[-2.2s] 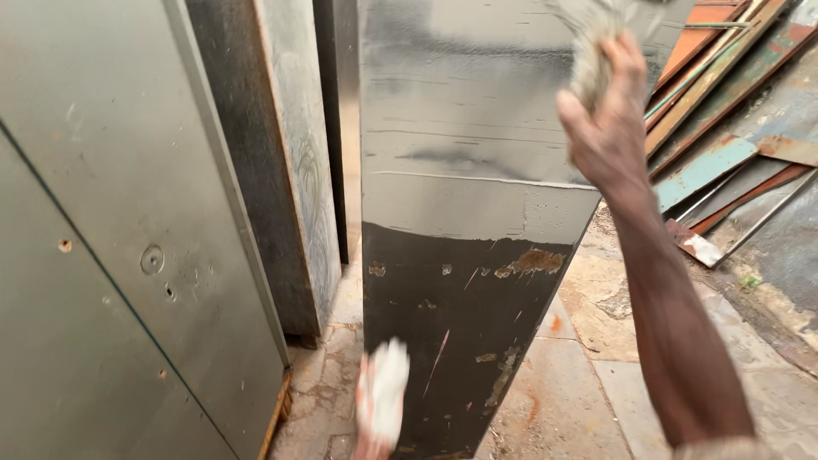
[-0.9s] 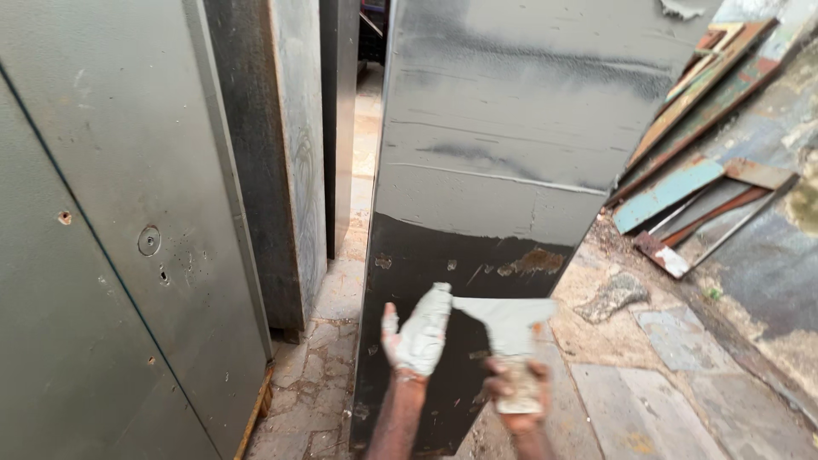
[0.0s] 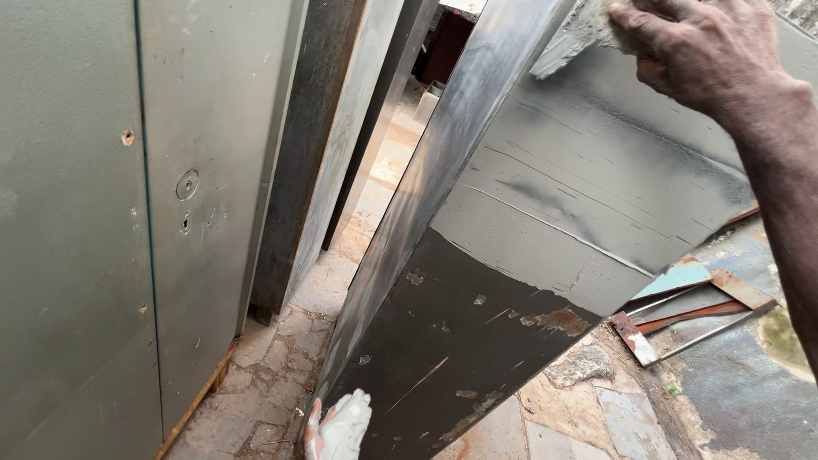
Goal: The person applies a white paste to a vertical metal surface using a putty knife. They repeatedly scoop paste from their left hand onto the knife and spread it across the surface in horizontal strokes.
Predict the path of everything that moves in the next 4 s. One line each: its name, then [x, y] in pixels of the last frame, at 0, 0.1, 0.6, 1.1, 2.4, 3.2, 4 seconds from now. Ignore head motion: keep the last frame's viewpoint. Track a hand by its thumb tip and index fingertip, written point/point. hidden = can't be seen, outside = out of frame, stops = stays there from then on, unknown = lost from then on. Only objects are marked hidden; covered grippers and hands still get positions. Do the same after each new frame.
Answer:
wide metal putty knife: [596, 23] [587, 23] [608, 42] outside [497, 402] [453, 436] [436, 388]
left hand: [315, 392]/[351, 386] [312, 397]/[347, 391] [326, 401]/[358, 399] [366, 381]/[398, 377] [433, 313]/[457, 325] [412, 292]/[465, 301] [381, 353]/[429, 369]
right hand: [648, 55]/[631, 23] [639, 62]/[621, 22] [673, 76]/[660, 51] outside [511, 415]/[498, 394] [483, 446]/outside [435, 438]/[448, 384]

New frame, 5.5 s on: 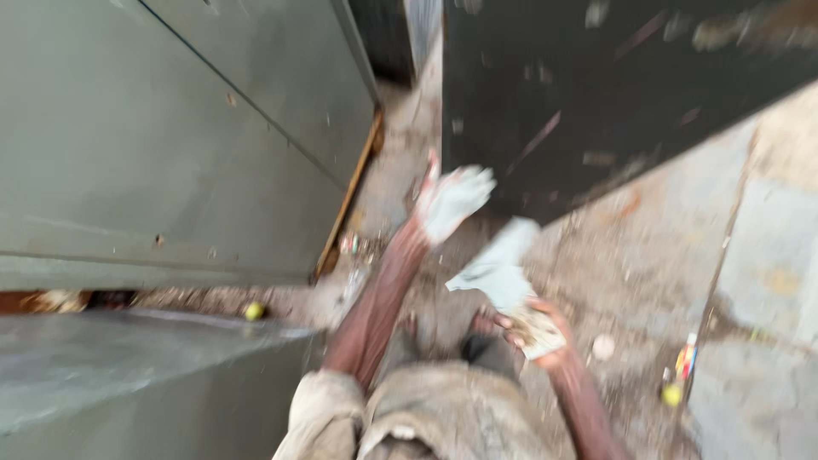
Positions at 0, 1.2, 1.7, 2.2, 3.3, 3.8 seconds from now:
wide metal putty knife: [509, 285] outside outside outside [559, 67] outside
left hand: [438, 150]/[467, 162] [366, 294]/[390, 300] [416, 275]/[437, 280] [499, 275]/[522, 281] [415, 228]/[442, 222] [380, 312]/[406, 312]
right hand: [529, 291]/[501, 281] outside outside outside [553, 145]/[557, 76] outside

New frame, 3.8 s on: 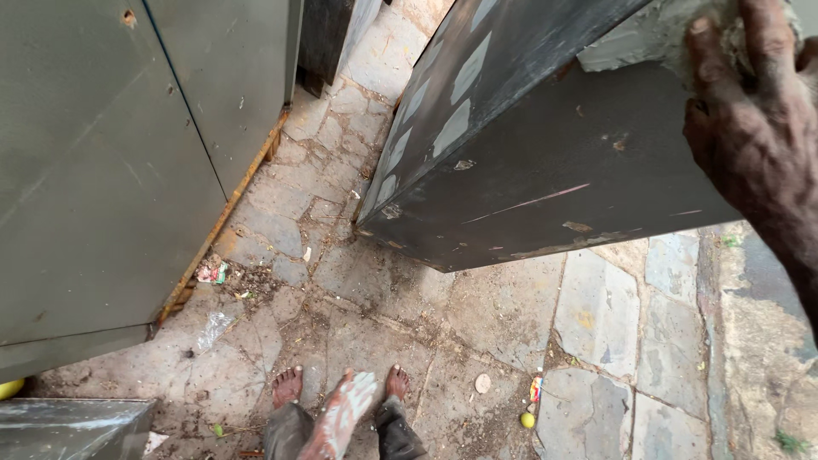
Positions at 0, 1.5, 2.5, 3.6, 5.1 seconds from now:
wide metal putty knife: [690, 36] [781, 193] [602, 264] outside outside
left hand: [346, 376]/[367, 372] [535, 301]/[537, 302] [452, 195]/[490, 174] [339, 287]/[385, 266] [341, 287]/[376, 281]
right hand: [720, 106]/[717, 47] [733, 223]/[783, 201] [586, 292]/[578, 261] outside outside

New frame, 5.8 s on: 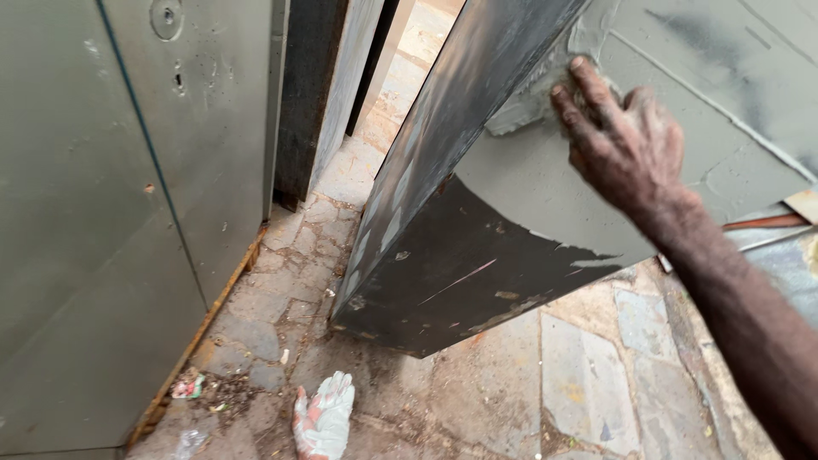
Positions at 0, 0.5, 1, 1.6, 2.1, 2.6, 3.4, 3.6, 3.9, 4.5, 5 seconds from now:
wide metal putty knife: [562, 79] [717, 176] [733, 291] [537, 366] [552, 358] [566, 345] outside outside [564, 368] [503, 405] [430, 424]
left hand: [302, 386]/[334, 377] [367, 376]/[396, 370] [590, 268]/[632, 287] [442, 306]/[476, 292] [453, 290]/[494, 290] [431, 288]/[461, 282] [387, 346]/[418, 334] [420, 307]/[454, 298] [457, 299]/[513, 301] [428, 286]/[470, 311] [436, 306]/[460, 330]
right hand: [583, 138]/[559, 97] [716, 235]/[707, 191] [754, 343]/[752, 291] [543, 414]/[536, 378] [537, 386]/[527, 356] [553, 382]/[570, 349] outside outside [587, 404]/[559, 362] [519, 435]/[500, 398] [469, 416]/[428, 407]

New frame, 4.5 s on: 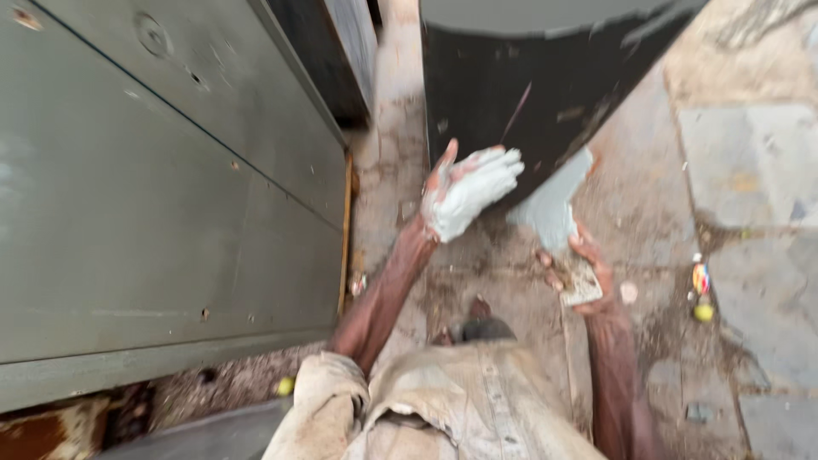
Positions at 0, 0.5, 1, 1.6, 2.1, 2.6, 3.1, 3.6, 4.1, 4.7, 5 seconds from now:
wide metal putty knife: [559, 224] [492, 257] [548, 223] [468, 155] [516, 177] [537, 236] [536, 251] [474, 249] [651, 144] [648, 98] [644, 94]
left hand: [449, 144]/[502, 150] [466, 158]/[506, 172] [504, 87]/[572, 99] [429, 112]/[493, 114] [393, 79]/[444, 79] [447, 109]/[491, 118] [450, 160]/[478, 175] [497, 140]/[521, 179] [417, 204]/[432, 222] [385, 224]/[400, 240] [380, 231]/[397, 246]
right hand: [576, 243]/[557, 219] [527, 242]/[488, 245] [590, 217]/[542, 210] [474, 211]/[473, 154] [499, 213]/[515, 181] [543, 257]/[526, 242] [539, 267]/[533, 257] [479, 280]/[484, 249] [633, 162]/[652, 148] [622, 98]/[668, 94] [619, 96]/[657, 94]

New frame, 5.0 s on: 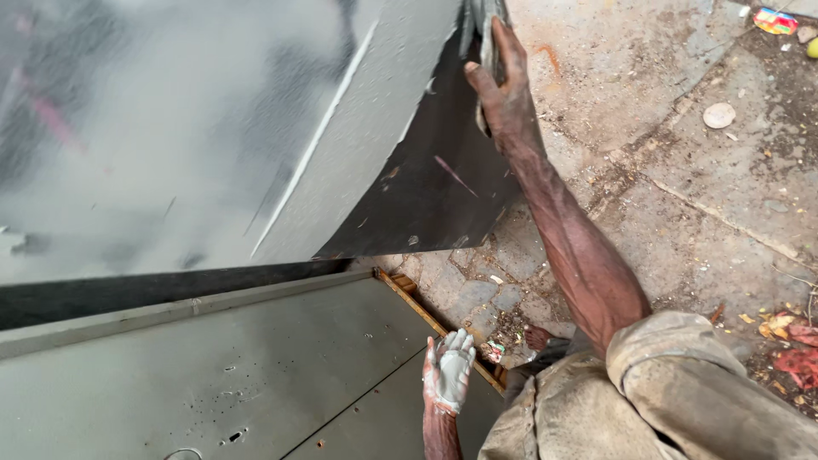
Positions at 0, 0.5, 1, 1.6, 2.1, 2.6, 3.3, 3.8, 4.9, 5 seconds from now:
wide metal putty knife: [486, 45] [409, 155] [346, 223] [333, 247] [457, 297] [487, 317] [516, 63] [495, 90] [331, 262] [330, 269]
left hand: [428, 339]/[454, 331] [376, 363]/[403, 347] [314, 378]/[342, 352] [278, 320]/[307, 294] [312, 285]/[353, 239] [402, 238]/[474, 212] [429, 329]/[451, 316] [428, 359]/[451, 346] [301, 409]/[327, 375] [295, 388]/[321, 356]
right hand: [468, 74]/[499, 28] [386, 186]/[423, 144] [313, 255]/[366, 208] [337, 295]/[343, 246] [481, 337]/[452, 291] [520, 303]/[477, 304] [508, 101]/[527, 57] [480, 118]/[507, 83] [301, 285]/[345, 254] [307, 299]/[339, 263]

